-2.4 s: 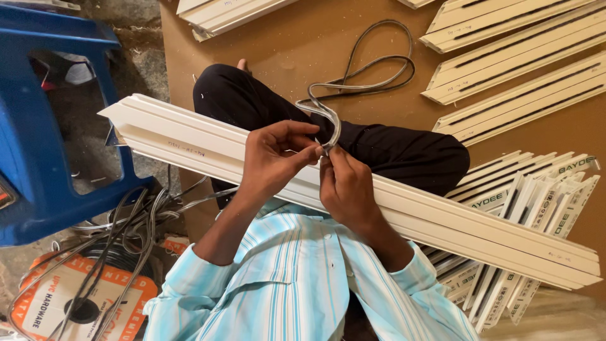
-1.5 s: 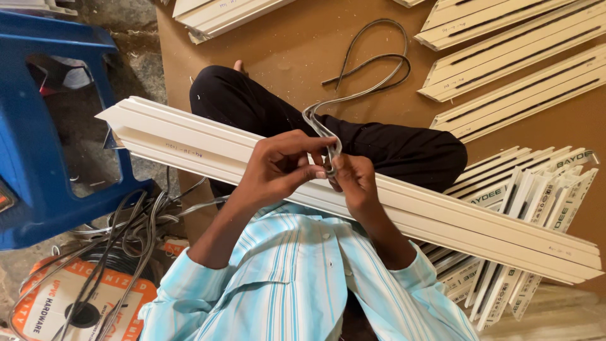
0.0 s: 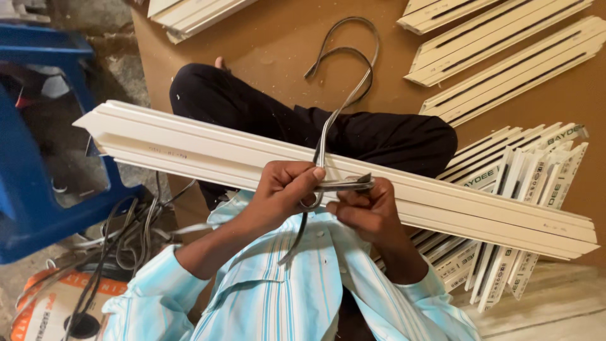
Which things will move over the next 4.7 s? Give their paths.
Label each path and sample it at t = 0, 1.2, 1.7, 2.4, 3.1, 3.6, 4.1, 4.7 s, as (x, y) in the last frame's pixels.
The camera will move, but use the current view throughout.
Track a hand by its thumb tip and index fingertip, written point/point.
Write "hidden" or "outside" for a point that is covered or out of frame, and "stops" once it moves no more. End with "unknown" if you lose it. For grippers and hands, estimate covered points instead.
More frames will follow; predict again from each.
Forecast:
bunch of grey weather seal strips: (324, 184) (318, 148) (327, 145) (420, 86) (413, 120) (322, 119) (338, 85) (366, 51)
small metal cutting blade: (364, 180) (394, 141) (401, 148) hidden hidden (388, 62) (403, 59) outside
left hand: (318, 173)/(306, 200) (288, 108)/(276, 147) (309, 112)/(292, 150) (270, 139)/(278, 161) (219, 154)/(221, 183) (296, 120)/(287, 151) (304, 97)/(324, 127) (304, 109)/(314, 109)
right hand: (333, 211)/(360, 213) (345, 155)/(347, 122) (333, 167)/(337, 140) outside unknown

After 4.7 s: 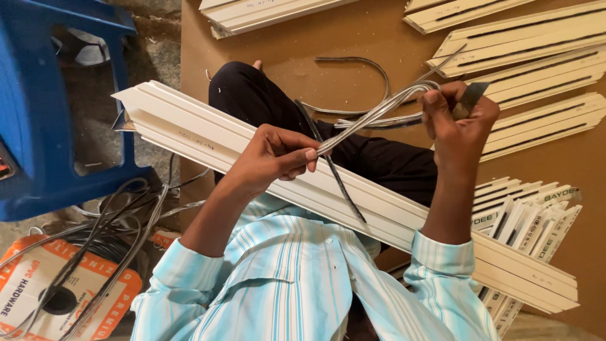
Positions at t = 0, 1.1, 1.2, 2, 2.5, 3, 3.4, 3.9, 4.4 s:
bunch of grey weather seal strips: (371, 117) (370, 126) (370, 126) (335, 132) (348, 155) (346, 155) (349, 162) (334, 168) (334, 160)
small metal cutting blade: (472, 97) (472, 110) (468, 109) hidden hidden hidden hidden hidden (348, 180)
left hand: (314, 152)/(321, 153) (315, 151)/(317, 161) (314, 154)/(316, 165) (323, 145)/(322, 143) (332, 162)/(331, 155) (330, 160)/(313, 147) (331, 182)/(352, 156) (321, 180)/(355, 167) (334, 179)/(341, 167)
right hand: (430, 88)/(428, 103) (426, 100)/(430, 111) (425, 100)/(428, 109) (379, 165)/(367, 179) (334, 160)/(330, 172) (341, 154)/(332, 177) (332, 169)/(329, 187) (338, 180)/(337, 193) (333, 190)/(332, 190)

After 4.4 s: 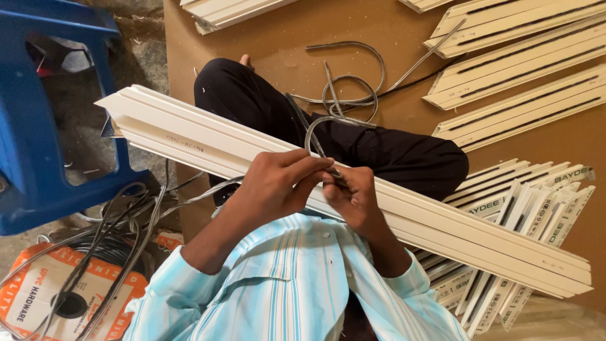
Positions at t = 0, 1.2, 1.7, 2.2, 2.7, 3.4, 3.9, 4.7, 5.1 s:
bunch of grey weather seal strips: (322, 159) (201, 169) (322, 164) (333, 171) (346, 168) (420, 116) (317, 139) (376, 108) (393, 104)
small metal cutting blade: (337, 176) hidden (411, 160) (386, 168) (411, 150) (483, 100) (523, 72) (525, 54) (567, 46)
left hand: (323, 177)/(328, 166) (209, 120)/(210, 128) (303, 161)/(296, 186) (319, 167)/(309, 188) (339, 173)/(329, 176) (290, 161)/(287, 180) (285, 155)/(283, 177) (282, 155)/(287, 178) (283, 156)/(300, 150)
right hand: (322, 188)/(324, 186) (457, 192)/(486, 214) (360, 181)/(383, 182) (336, 179)/(333, 161) (365, 158)/(366, 160) (597, 55)/outside (479, 69)/(532, 39) (484, 55)/(472, 80) (540, 35)/(519, 64)

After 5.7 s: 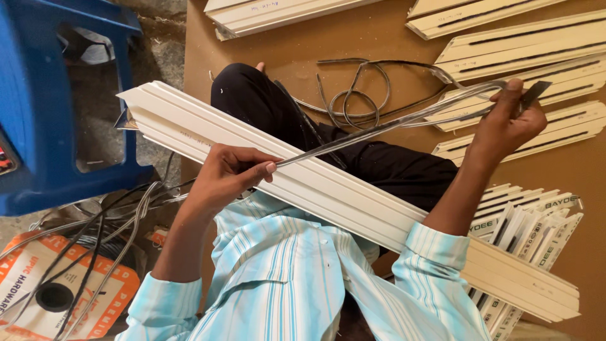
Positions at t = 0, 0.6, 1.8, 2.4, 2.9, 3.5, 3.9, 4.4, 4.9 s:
bunch of grey weather seal strips: (383, 128) (382, 133) (336, 148) (331, 155) (337, 159) (327, 174) (326, 168) (326, 177) (316, 188)
small metal cutting blade: (534, 93) (542, 98) hidden hidden hidden hidden (331, 180) (338, 189) (361, 201)
left hand: (275, 166)/(279, 165) (270, 175)/(270, 170) (325, 151)/(327, 146) (326, 158)/(323, 141) (330, 169)/(334, 150) (320, 185)/(334, 166) (324, 180)/(318, 173) (329, 190)/(319, 194) (280, 156)/(295, 162)
right hand: (519, 78)/(500, 99) (528, 83)/(507, 103) (343, 157)/(340, 172) (330, 162)/(323, 165) (335, 161)/(330, 174) (330, 180)/(329, 195) (336, 179)/(327, 192) (317, 214)/(340, 218) (357, 211)/(364, 219)

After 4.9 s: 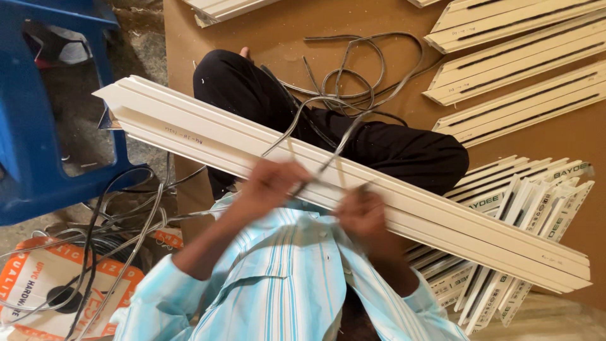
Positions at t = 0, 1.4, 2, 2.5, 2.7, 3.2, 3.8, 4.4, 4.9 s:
bunch of grey weather seal strips: (312, 180) (329, 167) (362, 143) (418, 127) (385, 125) (332, 155) (415, 108) (418, 122) (409, 116)
small metal cutting blade: (362, 189) hidden (488, 122) (422, 139) (399, 145) (348, 159) hidden hidden hidden
left hand: (271, 151)/(288, 156) (320, 165)/(326, 178) (315, 162)/(306, 170) (262, 160)/(256, 177) (278, 159)/(269, 174) (331, 160)/(319, 170) (273, 147)/(269, 169) (273, 155)/(274, 166) (246, 143)/(250, 146)
right hand: (358, 200)/(365, 207) (324, 172)/(325, 153) (426, 123)/(446, 119) outside (581, 77)/(604, 69) (337, 167)/(346, 165) (596, 58)/(580, 74) outside/(597, 102) outside/(584, 110)

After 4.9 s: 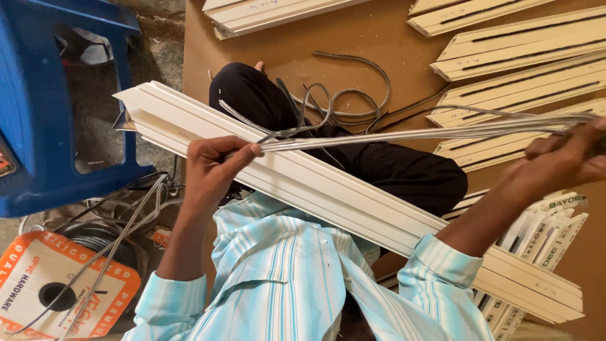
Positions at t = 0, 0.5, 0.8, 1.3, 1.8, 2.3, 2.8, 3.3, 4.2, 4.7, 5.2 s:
bunch of grey weather seal strips: (412, 135) (445, 102) (471, 134) (480, 145) (481, 140) (471, 134) (446, 104) (440, 110) (431, 115) (396, 87) (340, 146)
small metal cutting blade: hidden hidden (603, 211) (605, 226) hidden hidden hidden hidden outside (508, 104) hidden
left hand: (256, 149)/(258, 152) (273, 153)/(247, 102) (315, 144)/(286, 79) (373, 165)/(389, 116) (375, 149)/(361, 89) (356, 147)/(361, 143) (294, 114)/(312, 120) (295, 129)/(305, 122) (288, 137)/(291, 139) (290, 133)/(296, 127) (325, 153)/(325, 146)
right hand: (596, 126)/(574, 143) (586, 138)/(572, 157) (592, 177)/(584, 189) (582, 192)/(593, 194) outside/(580, 197) outside/(605, 199) outside outside (604, 88)/(574, 114) (485, 97)/(492, 109) (375, 161)/(366, 170)

